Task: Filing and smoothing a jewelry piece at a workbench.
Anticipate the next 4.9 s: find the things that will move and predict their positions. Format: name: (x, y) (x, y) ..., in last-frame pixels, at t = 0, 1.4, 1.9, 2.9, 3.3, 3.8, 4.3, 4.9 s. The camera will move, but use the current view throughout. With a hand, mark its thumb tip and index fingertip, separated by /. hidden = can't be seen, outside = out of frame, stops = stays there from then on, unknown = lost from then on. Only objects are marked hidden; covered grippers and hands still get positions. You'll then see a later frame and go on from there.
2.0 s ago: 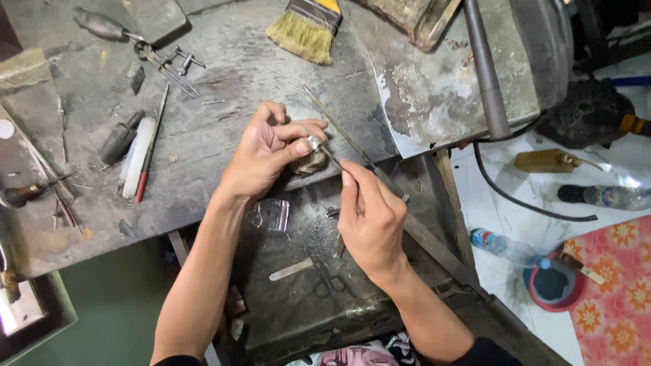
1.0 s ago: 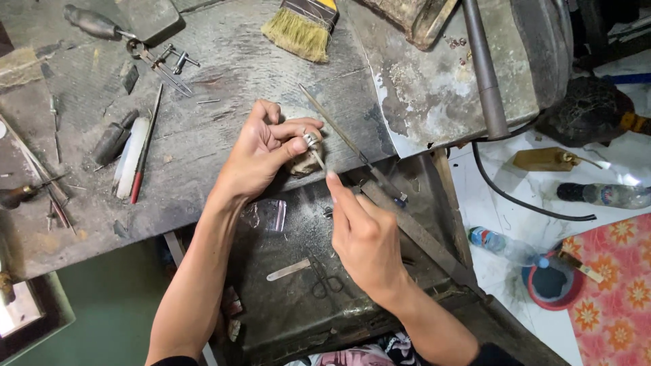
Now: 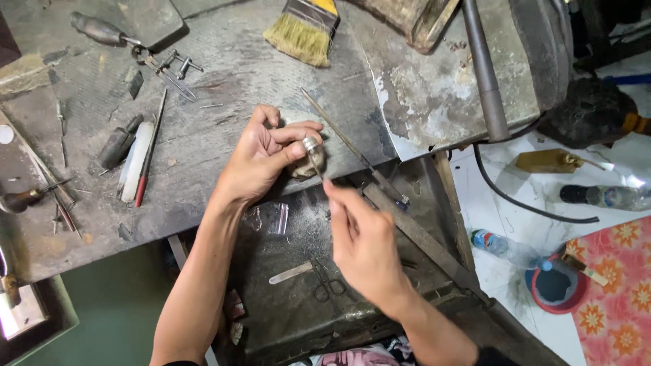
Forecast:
slim steel needle file: (321, 177) (311, 149) (322, 168) (314, 150) (315, 149) (318, 153) (323, 183) (319, 150)
right hand: (334, 203)/(317, 184) (331, 183)/(313, 153) (337, 210)/(327, 176) (336, 187)/(317, 163) (338, 187)/(317, 161) (332, 184)/(316, 166) (337, 205)/(324, 186) (337, 174)/(323, 156)

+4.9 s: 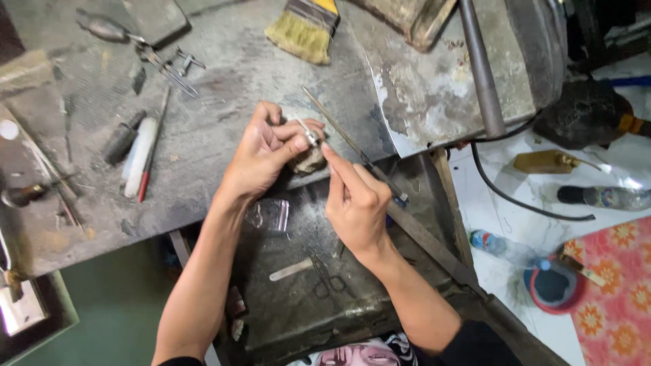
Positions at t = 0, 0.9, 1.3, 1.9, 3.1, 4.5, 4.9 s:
slim steel needle file: (318, 144) (345, 183) (347, 178) (332, 171) (330, 185) (322, 162) (324, 165)
left hand: (305, 139)/(278, 120) (306, 140)/(297, 130) (308, 149)/(294, 138) (307, 145)/(314, 122) (307, 153)/(280, 125) (305, 149)/(272, 129) (307, 150)/(274, 129)
right hand: (336, 169)/(323, 150) (362, 210)/(353, 187) (354, 196)/(348, 171) (350, 193)/(339, 176) (337, 204)/(334, 186) (328, 181)/(325, 164) (333, 186)/(328, 168)

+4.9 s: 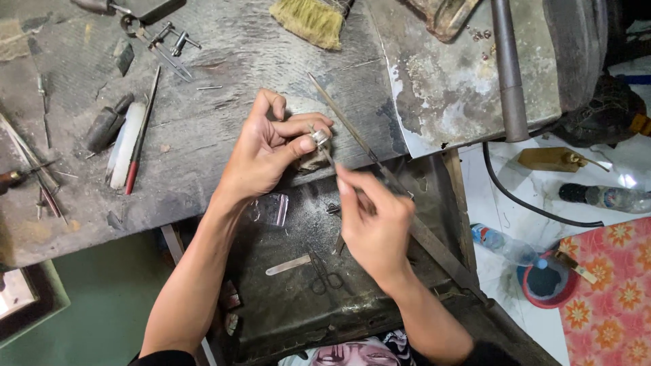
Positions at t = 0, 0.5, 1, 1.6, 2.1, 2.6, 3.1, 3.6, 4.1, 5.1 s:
silver ring: (319, 138) (320, 135) (316, 124) (322, 131) (321, 130) (321, 126) (320, 128) (320, 132) (318, 131) (321, 140)
slim steel needle file: (333, 164) (326, 143) (322, 131) (337, 163) (330, 140) (328, 137) (338, 160) (338, 163) (326, 139) (322, 142)
left hand: (313, 144)/(277, 120) (312, 142)/(279, 116) (308, 129)/(277, 114) (319, 131)/(326, 123) (318, 130)/(324, 122) (317, 127)/(323, 119) (316, 126)/(321, 118) (315, 128)/(322, 120) (315, 131)/(321, 121) (318, 143)/(296, 91)
right hand: (342, 186)/(337, 167) (339, 168)/(336, 150) (336, 152)/(324, 140) (353, 182)/(338, 167) (342, 157)/(327, 147) (340, 153)/(328, 148) (351, 170)/(338, 162) (351, 170)/(338, 159) (339, 153)/(326, 147) (337, 158)/(327, 149)

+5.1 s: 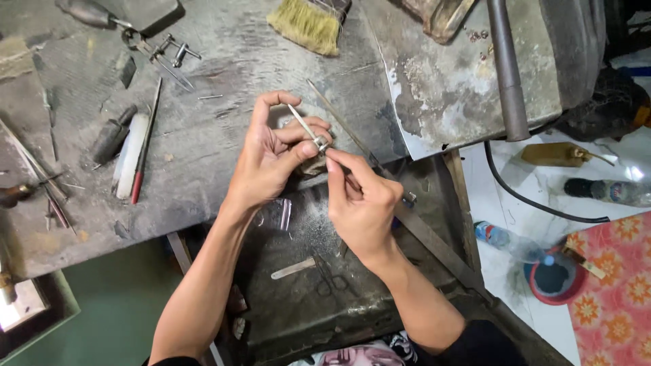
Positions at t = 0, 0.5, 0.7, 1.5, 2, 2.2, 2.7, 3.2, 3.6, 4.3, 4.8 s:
slim steel needle file: (320, 146) (332, 163) (336, 167) (329, 151) (323, 143) (337, 170) (325, 147) stops
right hand: (336, 161)/(326, 153) (344, 180)/(335, 171) (350, 183)/(338, 171) (340, 170)/(330, 162) (335, 162)/(324, 152) (347, 187)/(336, 177) (339, 166)/(327, 158) (334, 163)/(322, 156) (335, 165)/(322, 158) (340, 163)/(327, 156) (338, 167)/(327, 165)

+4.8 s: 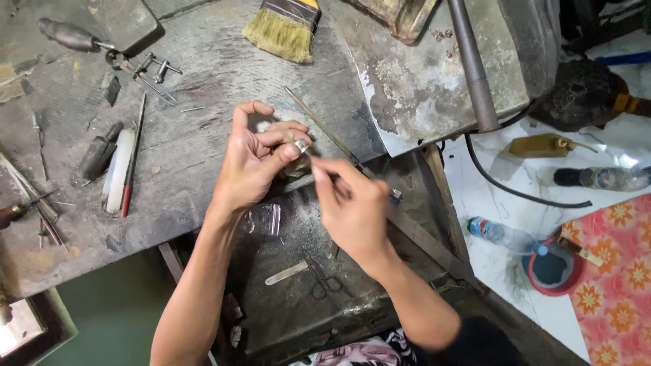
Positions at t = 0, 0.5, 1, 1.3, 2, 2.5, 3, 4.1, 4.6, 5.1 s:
silver ring: (301, 145) (303, 148) (303, 149) (303, 151) (300, 147) (301, 148) (293, 142) (240, 155) (242, 168) (263, 164)
slim steel needle file: (308, 157) (327, 181) (318, 168) (326, 183) (320, 176) (324, 175) (358, 172) (345, 123) stops
yellow-handled bristle brush: (286, 24) (286, 24) (286, 24) (286, 24) (286, 24) (286, 24) (286, 24) (286, 24) (273, 8) (282, 61)
left hand: (299, 154)/(272, 115) (300, 153)/(272, 118) (299, 154)/(274, 117) (297, 152)/(272, 122) (295, 149)/(267, 123) (296, 150)/(268, 128) (287, 139)/(270, 124) (223, 154)/(246, 157) (227, 172)/(248, 169) (275, 184)/(274, 174)
right hand: (321, 176)/(310, 174) (336, 193)/(324, 185) (329, 179)/(318, 170) (336, 191)/(324, 182) (330, 190)/(320, 179) (331, 185)/(322, 177) (368, 188)/(359, 180) (287, 31)/outside (289, 36)/outside (289, 99)/(284, 62)

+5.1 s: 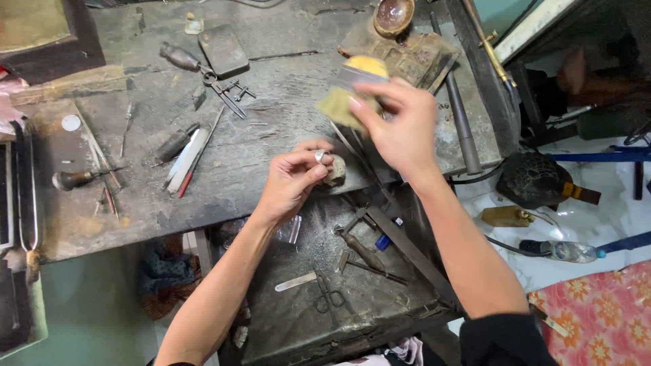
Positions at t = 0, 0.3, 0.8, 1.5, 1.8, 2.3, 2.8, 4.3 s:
silver ring: (320, 157) (334, 198) (332, 199) (329, 200) (331, 197) (342, 205) (335, 207) (337, 212)
yellow-handled bristle brush: (354, 89) (494, 222) (351, 217) (407, 126) stops
left hand: (325, 172)/(327, 164) (333, 204)/(333, 202) (321, 210)/(326, 218) (326, 203)/(322, 201) (325, 199)/(325, 185) (341, 214)/(338, 203) stops
right hand: (354, 110)/(357, 89) (470, 246)/(580, 215) (364, 226)/(381, 198) (355, 196)/(356, 194) (341, 216)/(345, 204) (341, 225)/(337, 209) (349, 238)/(326, 208) (351, 227)/(328, 214)

